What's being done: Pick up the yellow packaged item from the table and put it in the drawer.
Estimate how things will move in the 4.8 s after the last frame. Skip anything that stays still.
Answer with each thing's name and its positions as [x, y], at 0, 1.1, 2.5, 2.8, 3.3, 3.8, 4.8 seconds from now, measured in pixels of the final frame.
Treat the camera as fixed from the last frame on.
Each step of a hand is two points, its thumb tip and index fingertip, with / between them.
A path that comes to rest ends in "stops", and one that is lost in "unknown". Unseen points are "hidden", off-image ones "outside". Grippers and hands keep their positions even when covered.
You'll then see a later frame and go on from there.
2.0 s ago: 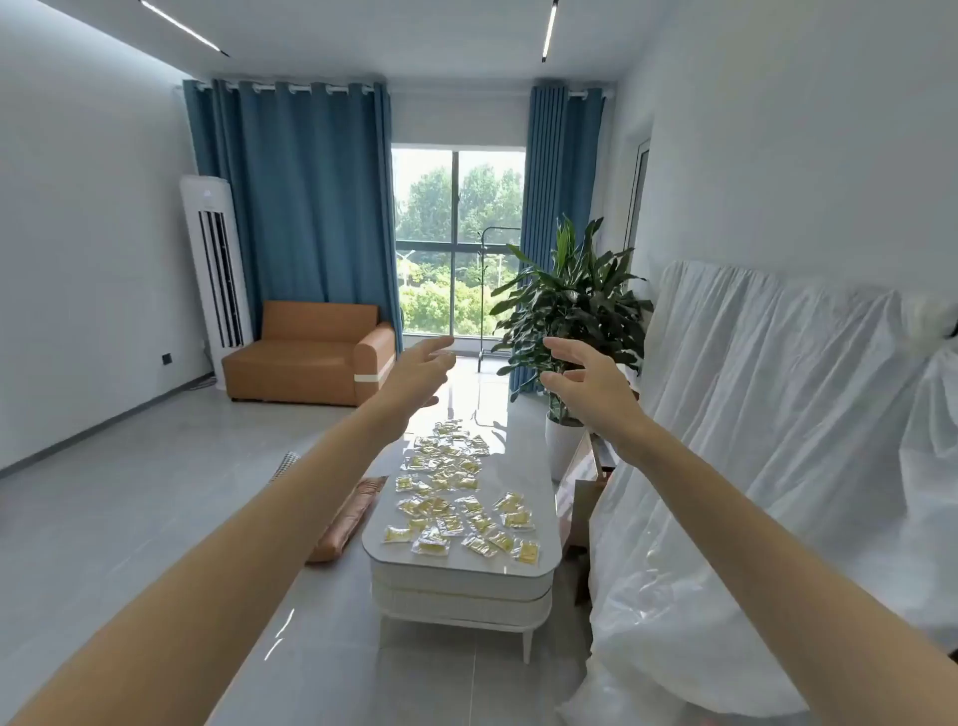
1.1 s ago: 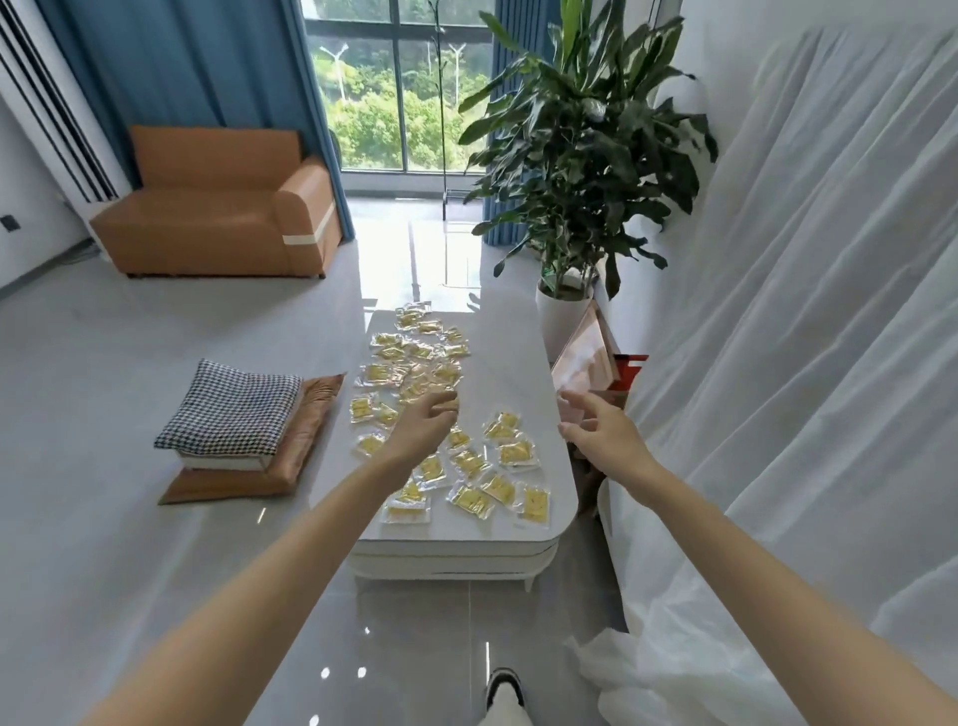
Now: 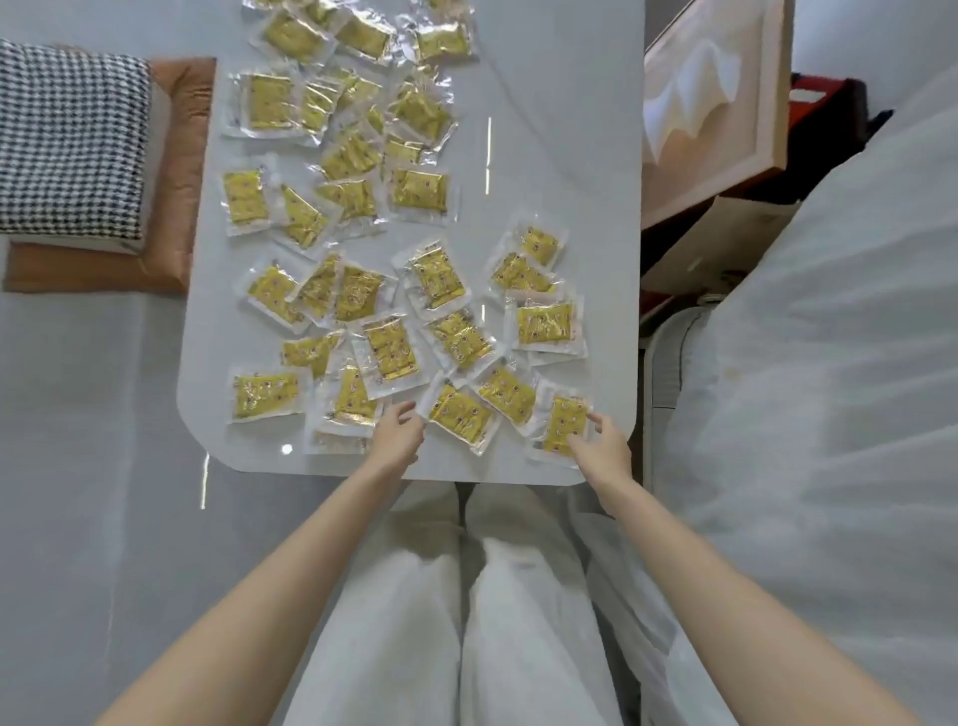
yellow packet: [461, 415] [461, 413] [353, 433] [153, 479] outside outside outside
small stack of yellow packets: [564, 424] [573, 411] [492, 397] [347, 429] outside outside outside
left hand: [420, 416]/[413, 401] [474, 420]/[426, 390] [347, 430]/[324, 423] [128, 482]/[130, 460] outside outside outside
right hand: [574, 437]/[587, 411] [569, 417]/[576, 410] [463, 409]/[489, 369] [298, 451]/[347, 411] outside outside outside

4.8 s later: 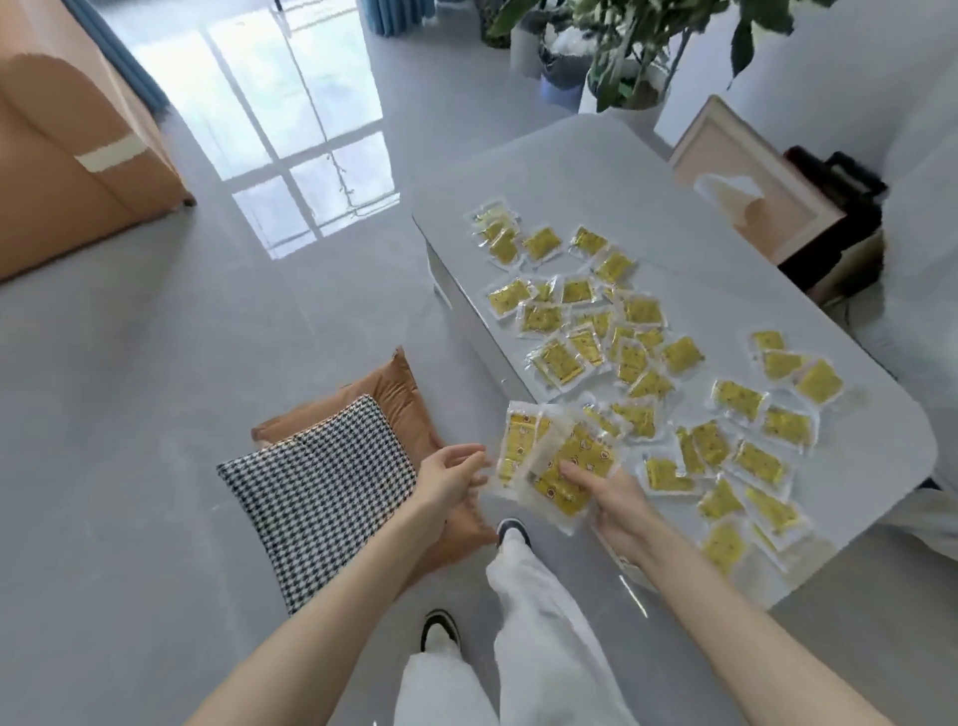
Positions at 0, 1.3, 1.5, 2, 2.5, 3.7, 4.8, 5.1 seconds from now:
white table drawer: [501, 374] [505, 387] [490, 391] [471, 397] stops
yellow packet: [519, 446] [535, 368] [517, 385] [489, 423] [499, 419] [524, 431] [534, 444] [536, 447]
small stack of yellow packets: [572, 467] [560, 383] [544, 399] [514, 438] [524, 438] [548, 462] [563, 483] [566, 483]
left hand: [485, 457]/[484, 453] [485, 395]/[499, 400] [470, 402]/[478, 411] [432, 425]/[436, 434] [504, 413]/[505, 429] [501, 441]/[523, 416] [509, 447]/[537, 435] [527, 458]/[543, 428]
right hand: [558, 469]/[558, 453] [554, 377]/[553, 373] [537, 395]/[532, 392] [506, 433]/[505, 429] [518, 431]/[515, 424] [523, 480]/[534, 442] [528, 501]/[541, 472] [534, 501]/[538, 482]

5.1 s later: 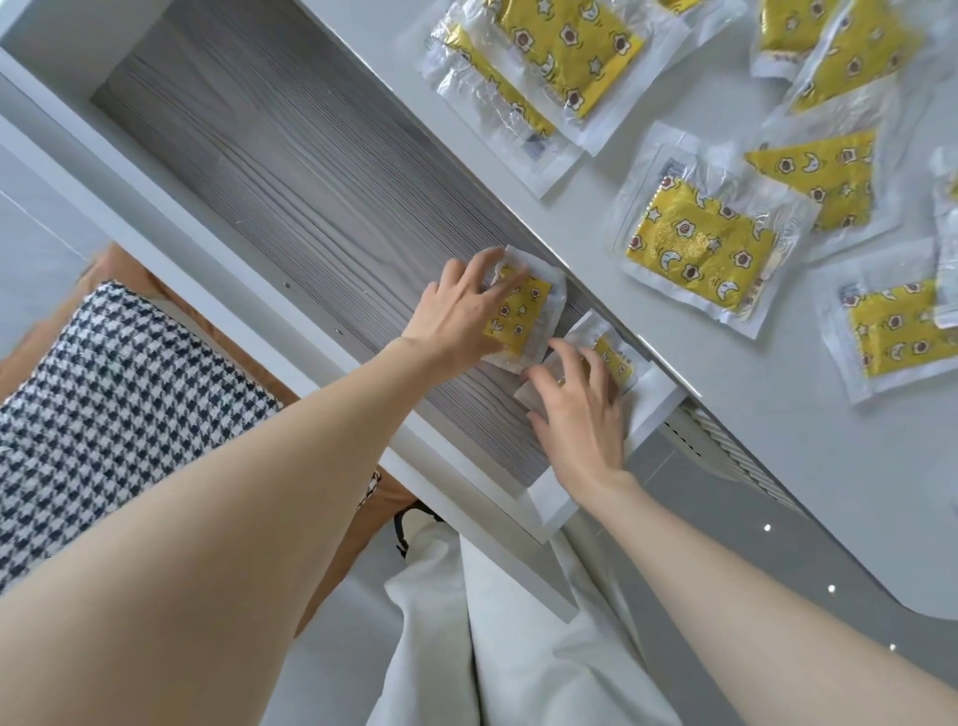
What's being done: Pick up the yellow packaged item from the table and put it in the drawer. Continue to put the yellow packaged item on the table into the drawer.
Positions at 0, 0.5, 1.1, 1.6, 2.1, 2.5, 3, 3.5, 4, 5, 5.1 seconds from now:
yellow packet: [518, 311] [523, 323] [535, 339] stops
small stack of yellow packets: [596, 370] [595, 370] [606, 392] stops
left hand: [504, 341]/[524, 263] [494, 343]/[529, 274] [530, 395]/[586, 220] unknown
right hand: [539, 423]/[537, 383] [551, 422]/[530, 371] [753, 584]/[711, 458] outside outside outside outside outside outside outside outside

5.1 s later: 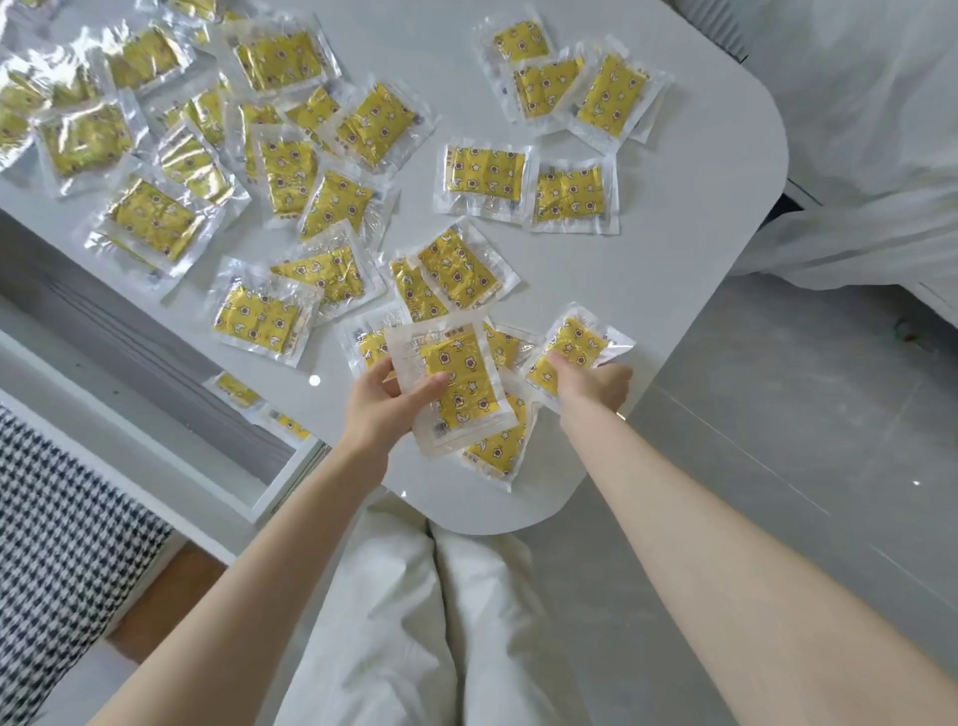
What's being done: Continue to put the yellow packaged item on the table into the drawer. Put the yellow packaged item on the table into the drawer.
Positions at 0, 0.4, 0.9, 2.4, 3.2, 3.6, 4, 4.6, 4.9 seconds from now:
pair of yellow packets: [457, 379] [389, 408] [113, 486] [206, 345] [221, 338] [200, 348] stops
yellow packet: [573, 353] [556, 374] [265, 441] [260, 371] [264, 365] [247, 380] stops
left hand: [449, 374]/[432, 353] [374, 407]/[363, 397] [79, 488]/[78, 467] [188, 338]/[178, 300] [185, 353]/[171, 338] [142, 355]/[150, 339] outside/[40, 417] outside unknown
right hand: [551, 348]/[596, 372] [555, 380]/[580, 390] [251, 446]/[276, 438] [254, 395]/[270, 389] [258, 410]/[236, 353] [207, 407]/[220, 367] [117, 489]/[121, 452] outside unknown

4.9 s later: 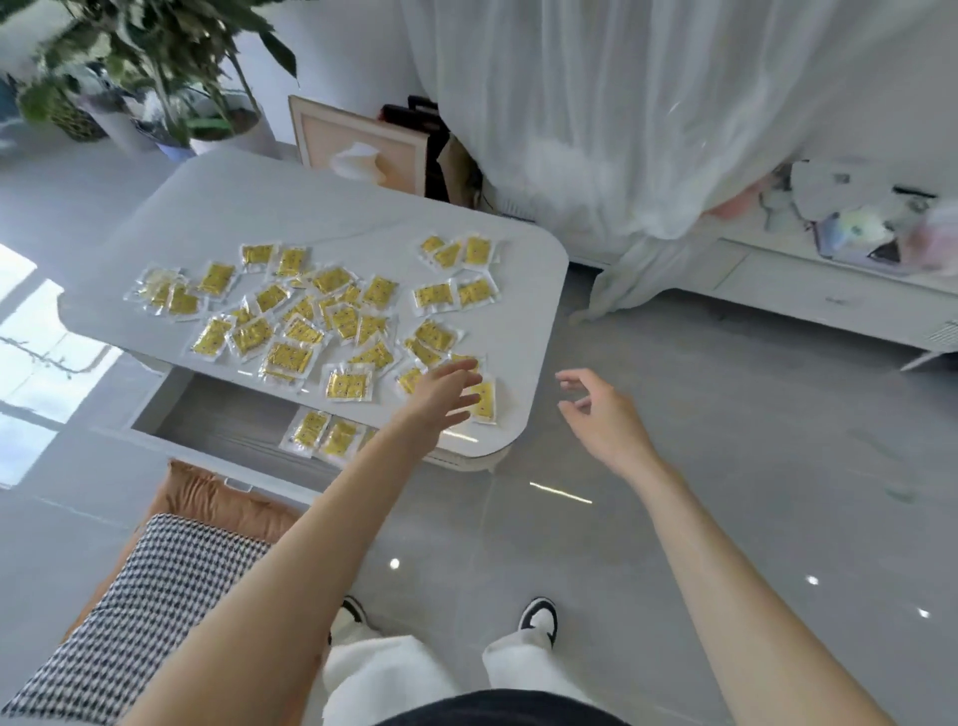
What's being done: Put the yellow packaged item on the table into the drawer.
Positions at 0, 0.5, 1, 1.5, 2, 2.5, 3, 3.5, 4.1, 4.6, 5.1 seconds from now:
yellow packet: [477, 250] [477, 250] [477, 250] [477, 250] [477, 250] [477, 250] [474, 252] [475, 236] [492, 269] [483, 289] [481, 290]
pair of yellow packets: hidden hidden hidden hidden hidden [491, 249] [491, 249] [491, 249] [479, 246] [485, 226] [450, 256]
left hand: [474, 378]/[481, 365] [578, 287]/[573, 282] [598, 186]/[595, 186] [591, 155]/[582, 156] [549, 183]/[537, 187] [485, 224]/[478, 227] [482, 265]/[476, 264] [486, 239]/[455, 248] [490, 269]/[492, 270] [482, 287]/[484, 291] [477, 287]/[486, 299]
right hand: [566, 401]/[557, 376] [684, 287]/[669, 264] [691, 178]/[674, 168] [665, 109]/[642, 109] [579, 140]/[562, 146] [507, 191]/[501, 196] [480, 250]/[482, 238] [477, 222]/[476, 226] [476, 253]/[461, 233] [482, 230]/[483, 226] [451, 264]/[439, 250]

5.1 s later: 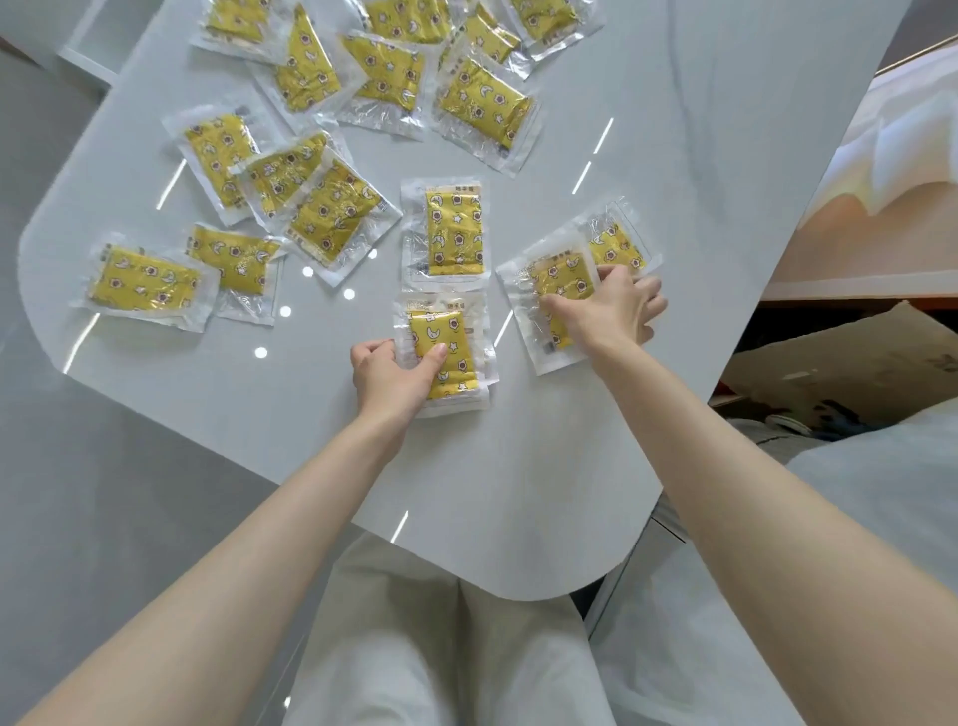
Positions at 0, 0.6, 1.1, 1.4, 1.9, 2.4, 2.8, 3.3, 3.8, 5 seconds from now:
yellow packet: [443, 352] [382, 445] outside hidden hidden hidden hidden hidden outside outside
pair of yellow packets: [560, 293] [578, 479] outside hidden hidden hidden hidden outside outside [171, 55]
left hand: [446, 338]/[425, 362] [381, 439]/[367, 446] outside unknown
right hand: [542, 294]/[596, 276] [558, 456]/[595, 418] outside/[335, 627] unknown

